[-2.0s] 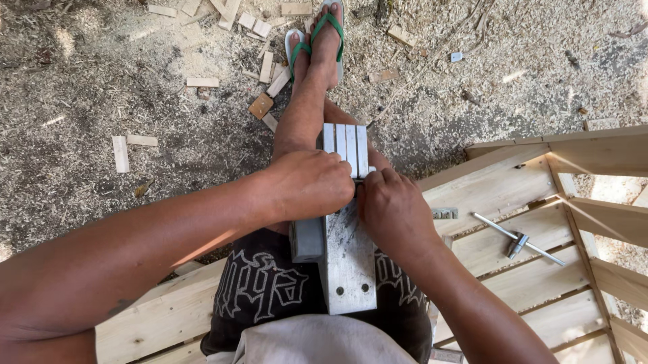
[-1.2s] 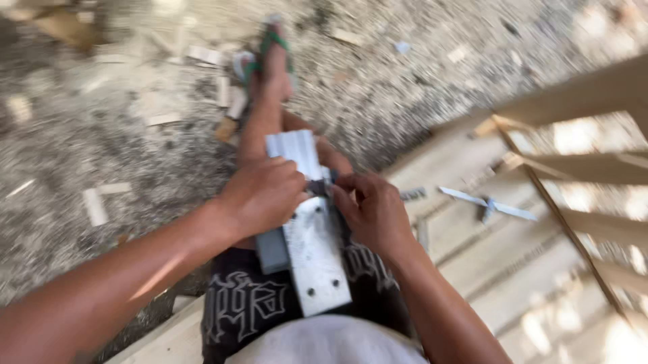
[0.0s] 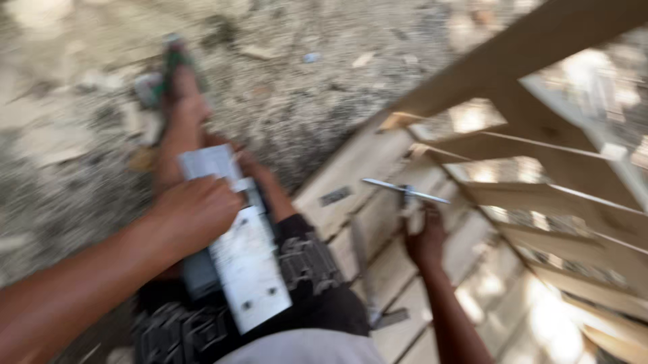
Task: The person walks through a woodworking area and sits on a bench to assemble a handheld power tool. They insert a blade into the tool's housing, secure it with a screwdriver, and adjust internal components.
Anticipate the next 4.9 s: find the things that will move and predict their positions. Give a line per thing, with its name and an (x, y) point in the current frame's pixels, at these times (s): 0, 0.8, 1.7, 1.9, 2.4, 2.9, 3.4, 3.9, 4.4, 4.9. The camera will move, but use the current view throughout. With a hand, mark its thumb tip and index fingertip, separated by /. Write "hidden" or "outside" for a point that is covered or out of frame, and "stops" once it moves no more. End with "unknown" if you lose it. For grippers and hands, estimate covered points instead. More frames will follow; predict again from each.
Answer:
grey electric hand planer: (233, 241) (238, 238) (240, 241) (240, 240) (238, 238) (242, 240) (243, 235) (245, 235) (244, 232) (239, 224)
metal T-handle socket wrench: (406, 193) (357, 189) (190, 222) (215, 205) (192, 215) (209, 201) (233, 201) (224, 221) (243, 181) (303, 188)
left hand: (219, 215)/(219, 214) (207, 209)/(188, 185) (220, 216)/(189, 186) (220, 215)/(190, 185) (218, 216)/(192, 185) (217, 214)/(193, 186) (217, 215)/(193, 186) (217, 213)/(194, 184) (214, 208)/(192, 181) (204, 191)/(191, 175)
right hand: (401, 216)/(422, 197) (357, 193)/(355, 183) (224, 215)/(207, 203) (238, 215)/(240, 193) (220, 215)/(210, 200) (223, 214)/(234, 194) (255, 197)/(249, 183) (249, 209)/(232, 196) (255, 196)/(277, 184) (298, 184)/(307, 171)

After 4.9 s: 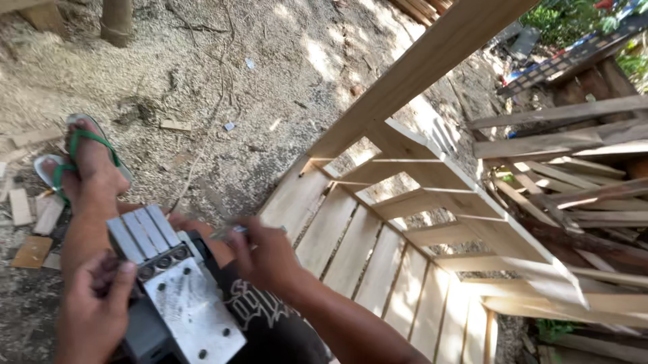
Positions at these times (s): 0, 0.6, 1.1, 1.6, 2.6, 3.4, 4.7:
grey electric hand planer: (172, 293) (181, 300) (188, 334) (186, 326) (167, 345) outside outside
metal T-handle socket wrench: (241, 233) (323, 267) stops
steel try square: (296, 287) (296, 287) (307, 270) (197, 266) (156, 282) (122, 317) (122, 323)
left hand: (130, 265)/(111, 253) (155, 273)/(99, 236) (178, 323)/(72, 290) (182, 300)/(114, 253) (137, 343)/(128, 290) outside/(95, 342) outside/(83, 361)
right hand: (235, 232)/(240, 221) (323, 264)/(336, 250) (300, 283)/(307, 286) (199, 266)/(208, 267) (165, 280)/(172, 282) (122, 318)/(131, 317) (122, 326)/(133, 320)

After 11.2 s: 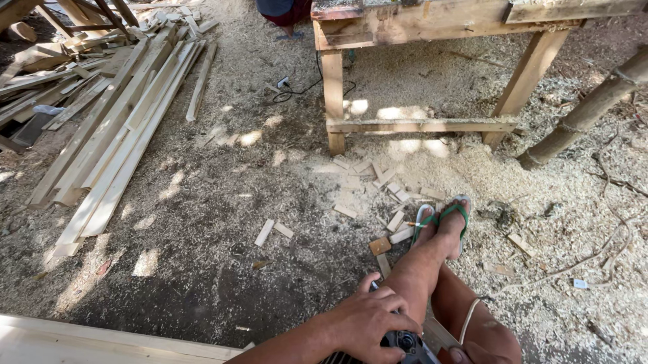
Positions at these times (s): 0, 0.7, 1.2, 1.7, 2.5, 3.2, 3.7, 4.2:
grey electric hand planer: (405, 347) outside outside outside outside outside outside outside
left hand: (395, 359)/(414, 336) outside/(421, 342) outside/(420, 341) outside/(421, 342) (407, 335)/(408, 289) outside/(406, 321) outside unknown

